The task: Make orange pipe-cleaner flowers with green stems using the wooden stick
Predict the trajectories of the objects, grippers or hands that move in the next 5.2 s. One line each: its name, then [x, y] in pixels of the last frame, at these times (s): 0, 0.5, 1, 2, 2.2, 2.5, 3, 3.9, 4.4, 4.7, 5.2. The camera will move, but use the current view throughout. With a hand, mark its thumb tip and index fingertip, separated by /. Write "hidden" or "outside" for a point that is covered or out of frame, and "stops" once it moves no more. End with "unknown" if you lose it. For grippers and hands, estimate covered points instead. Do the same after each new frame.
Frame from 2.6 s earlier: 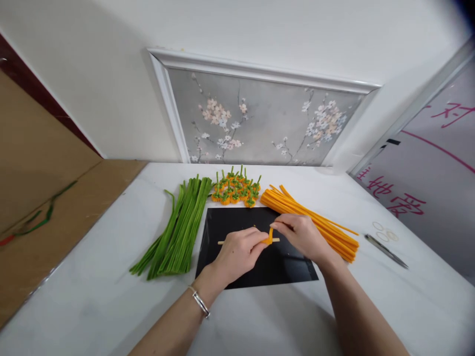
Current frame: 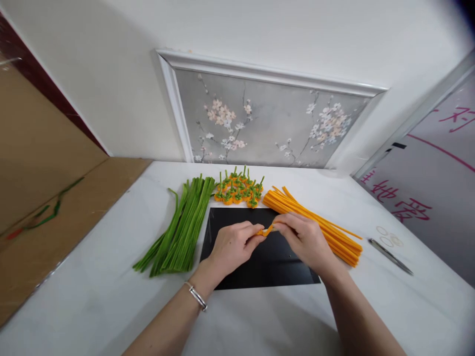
wooden stick: [273, 229] [279, 245] [274, 230] [279, 241] [280, 240] [280, 238] [271, 228] [275, 234] [281, 243] [280, 239] [277, 234]
orange pipe cleaner: [267, 231] [271, 236] [266, 236] [272, 235] [272, 235] [269, 238] [266, 239] [270, 241] [274, 236] [270, 238] [269, 233]
left hand: [263, 237]/[266, 230] [271, 247]/[267, 250] [263, 235]/[267, 222] [267, 242]/[270, 245] [268, 243]/[273, 230] [267, 240]/[275, 231] [259, 233]/[268, 226] [263, 238]/[273, 231] [272, 245]/[272, 247] [271, 240]/[272, 242] [267, 238]/[272, 233]
right hand: [276, 223]/[272, 227] [274, 220]/[273, 223] [271, 243]/[279, 257] [278, 221]/[276, 224] [277, 221]/[276, 226] [276, 233]/[282, 245] [274, 254]/[289, 265] [281, 244]/[286, 258] [280, 222]/[278, 225] [276, 232]/[280, 243] [279, 231]/[282, 242]

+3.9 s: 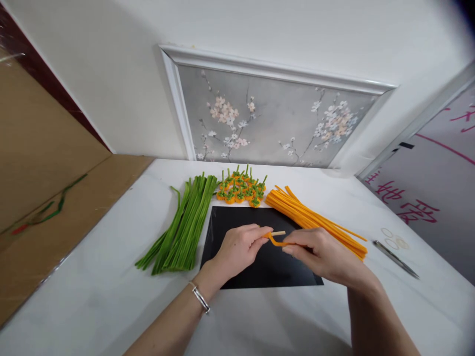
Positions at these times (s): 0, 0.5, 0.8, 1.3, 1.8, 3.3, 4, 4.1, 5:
wooden stick: [278, 233] [284, 243] [283, 239] [280, 234] [282, 233] [280, 242] [279, 235] [276, 231] [279, 241]
orange pipe cleaner: [273, 241] [277, 236] [273, 238] [272, 233] [277, 231] [275, 237] [273, 239] [273, 240] [276, 233]
left hand: [265, 238]/[275, 231] [275, 245]/[275, 247] [273, 240]/[274, 242] [269, 238]/[275, 233] [270, 238]/[276, 241] [272, 244]/[274, 242] [269, 237]/[276, 231] [267, 235]/[273, 227] [273, 242]/[272, 241]
right hand: [284, 245]/[289, 259] [283, 222]/[281, 225] [279, 231]/[282, 243] [282, 231]/[285, 242] [292, 223]/[286, 224] [284, 227]/[280, 229] [278, 247]/[290, 260] [279, 250]/[290, 264] [283, 223]/[282, 226]

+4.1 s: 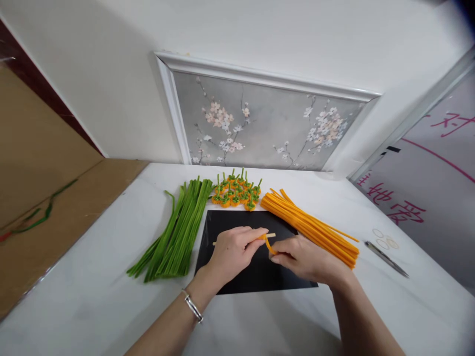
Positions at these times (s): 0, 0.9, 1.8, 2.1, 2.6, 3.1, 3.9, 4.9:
wooden stick: [271, 235] [274, 244] [266, 233] [267, 235] [268, 238] [265, 235] [260, 225] [273, 239]
orange pipe cleaner: [268, 244] [271, 237] [265, 243] [266, 242] [274, 244] [276, 234] [265, 233] [267, 235]
left hand: [262, 239]/[268, 231] [268, 246]/[267, 245] [260, 237]/[266, 233] [260, 238]/[266, 234] [264, 241]/[267, 238] [261, 237]/[262, 245] [252, 231]/[259, 231] [266, 243]/[265, 250]
right hand: [274, 254]/[286, 268] [278, 227]/[277, 230] [275, 256]/[285, 268] [276, 245]/[278, 257] [279, 233]/[274, 215] [271, 238]/[266, 232] [268, 233]/[269, 235] [265, 224]/[273, 235]

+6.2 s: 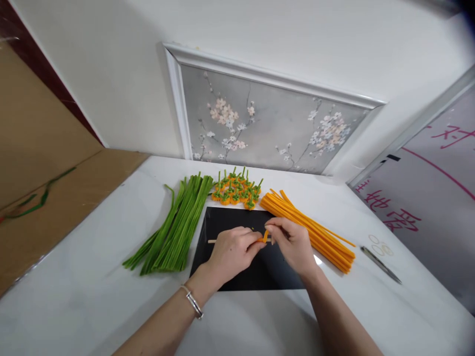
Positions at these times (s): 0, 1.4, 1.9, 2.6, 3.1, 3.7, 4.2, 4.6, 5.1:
wooden stick: [269, 240] [264, 227] [216, 240] [265, 226] [262, 224] [264, 227] [212, 243] [212, 245] [208, 236]
orange pipe cleaner: [265, 237] [259, 230] [267, 245] [258, 229] stops
left hand: [264, 242]/[261, 243] [258, 235]/[263, 223] [267, 249]/[269, 251] [258, 232]/[266, 224] [254, 231]/[262, 223] [263, 233]/[262, 247] [258, 232]/[263, 226] [258, 229]/[260, 241] [254, 230]/[261, 230]
right hand: [269, 226]/[266, 228] [269, 230]/[270, 244] [265, 228]/[279, 246] [264, 229]/[268, 242] [263, 231]/[263, 242] [265, 233]/[261, 223] [264, 229]/[263, 226] [262, 232]/[260, 226] [261, 232]/[263, 228]

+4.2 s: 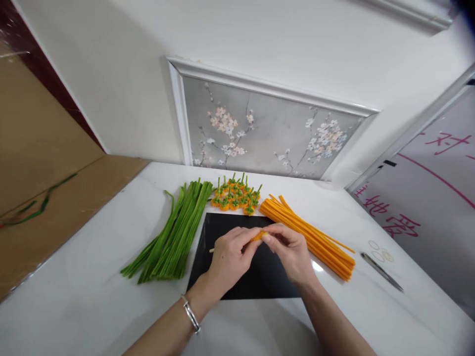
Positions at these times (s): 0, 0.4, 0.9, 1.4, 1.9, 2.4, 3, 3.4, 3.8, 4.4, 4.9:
wooden stick: [212, 250] [212, 252] [208, 242] [209, 244] [205, 246] [208, 250] [278, 228] [270, 233] [273, 233] [273, 231] [263, 238]
left hand: [257, 239]/[263, 232] [257, 236]/[260, 248] [254, 236]/[261, 236] [254, 235]/[261, 234] [251, 236]/[256, 237] [254, 240]/[258, 232] [251, 239]/[252, 230] [248, 237]/[252, 237] [252, 240]/[253, 224] [255, 245]/[259, 241] [258, 247]/[261, 231]
right hand: [264, 236]/[263, 233] [262, 239]/[260, 232] [261, 239]/[263, 234] [259, 236]/[258, 232] [256, 233]/[257, 233] [262, 232]/[261, 240] [276, 225]/[274, 227] [270, 234]/[267, 233] [275, 233]/[271, 231] [274, 230]/[271, 227] [264, 236]/[261, 236]

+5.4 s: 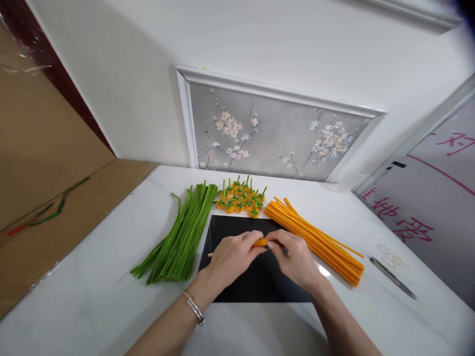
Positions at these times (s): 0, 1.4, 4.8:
wooden stick: [211, 255] [274, 240] [233, 244]
orange pipe cleaner: [260, 242] [251, 247] [249, 254]
left hand: [262, 247]/[263, 242] [254, 247]/[254, 252] [255, 256]/[257, 260]
right hand: [269, 242]/[262, 243] [297, 233]/[295, 237] [248, 268]/[227, 258]

